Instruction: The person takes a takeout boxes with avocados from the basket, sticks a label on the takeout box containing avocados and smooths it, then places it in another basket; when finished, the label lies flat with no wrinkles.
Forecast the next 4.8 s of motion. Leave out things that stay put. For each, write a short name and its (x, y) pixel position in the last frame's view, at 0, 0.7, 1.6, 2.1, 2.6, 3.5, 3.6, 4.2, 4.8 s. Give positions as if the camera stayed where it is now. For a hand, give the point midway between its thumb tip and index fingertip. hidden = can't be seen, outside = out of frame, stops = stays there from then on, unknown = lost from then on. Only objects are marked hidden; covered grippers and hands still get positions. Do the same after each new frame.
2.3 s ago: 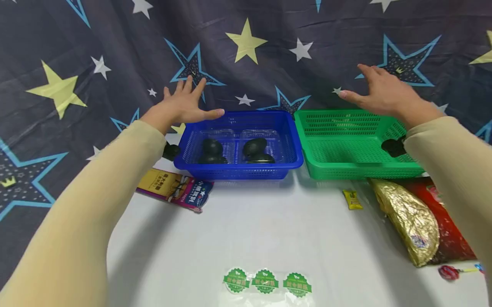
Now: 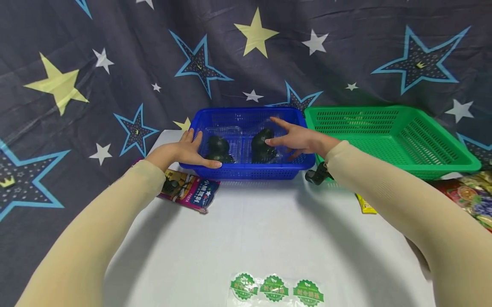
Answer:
clear plastic box with two avocados: (267, 144) (285, 124) (300, 216) (292, 214) (293, 215) (292, 214) (293, 214) (286, 214) (284, 211)
right hand: (275, 129) (312, 104) (330, 199) (320, 201) (321, 202) (307, 180) (306, 180) (323, 202) (327, 201)

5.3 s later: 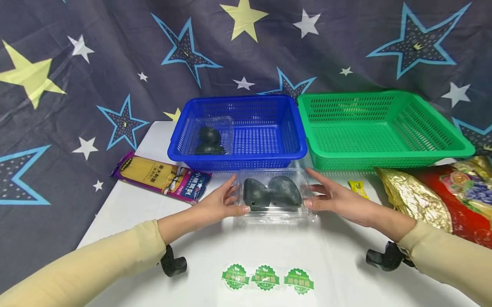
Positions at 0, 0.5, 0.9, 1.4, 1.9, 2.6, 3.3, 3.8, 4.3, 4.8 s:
round green and white label: (235, 276) (235, 276) (235, 276) (235, 276) (235, 276) (235, 276) (232, 277) (234, 275) (252, 202) (273, 181)
left hand: (249, 190) (249, 191) (249, 191) (236, 223) (240, 255) unknown
right hand: (313, 185) (313, 186) (313, 186) (317, 200) (269, 275) (266, 279) (238, 278) (241, 268) (263, 198) (284, 174)

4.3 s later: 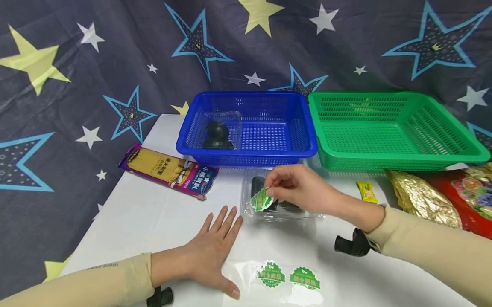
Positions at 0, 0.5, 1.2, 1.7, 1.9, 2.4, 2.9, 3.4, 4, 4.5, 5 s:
round green and white label: (262, 200) (284, 179) (283, 183) (280, 185) (279, 186) (280, 186) (279, 187) (279, 188) (281, 187) stops
left hand: (250, 254) (250, 253) (254, 211) (269, 193) unknown
right hand: (274, 196) (294, 173) (284, 178) (281, 180) (280, 181) (280, 183) (282, 184) (292, 191) (276, 206) (285, 201) (298, 204)

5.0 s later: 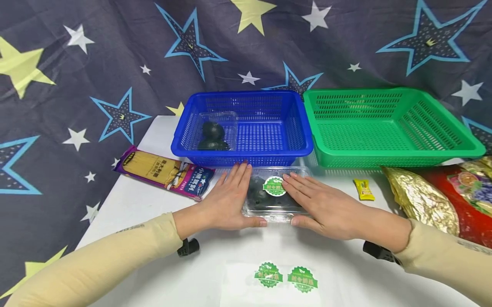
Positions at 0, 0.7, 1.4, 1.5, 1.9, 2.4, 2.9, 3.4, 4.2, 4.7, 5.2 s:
right hand: (294, 203) (277, 207) (269, 211) (272, 210) unknown

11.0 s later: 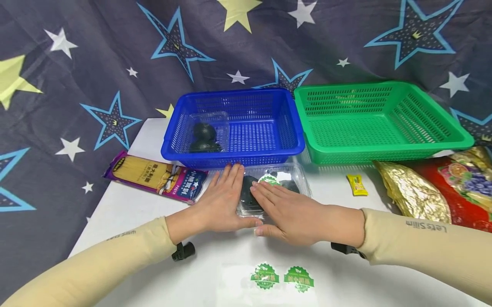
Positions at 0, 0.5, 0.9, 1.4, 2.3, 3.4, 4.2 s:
clear plastic box with two avocados: (252, 200) (252, 200) (252, 200) (252, 200) (252, 200) (252, 200) (277, 200)
round green and white label: (269, 180) (269, 180) (269, 180) (269, 180) (269, 180) (269, 180) (275, 191)

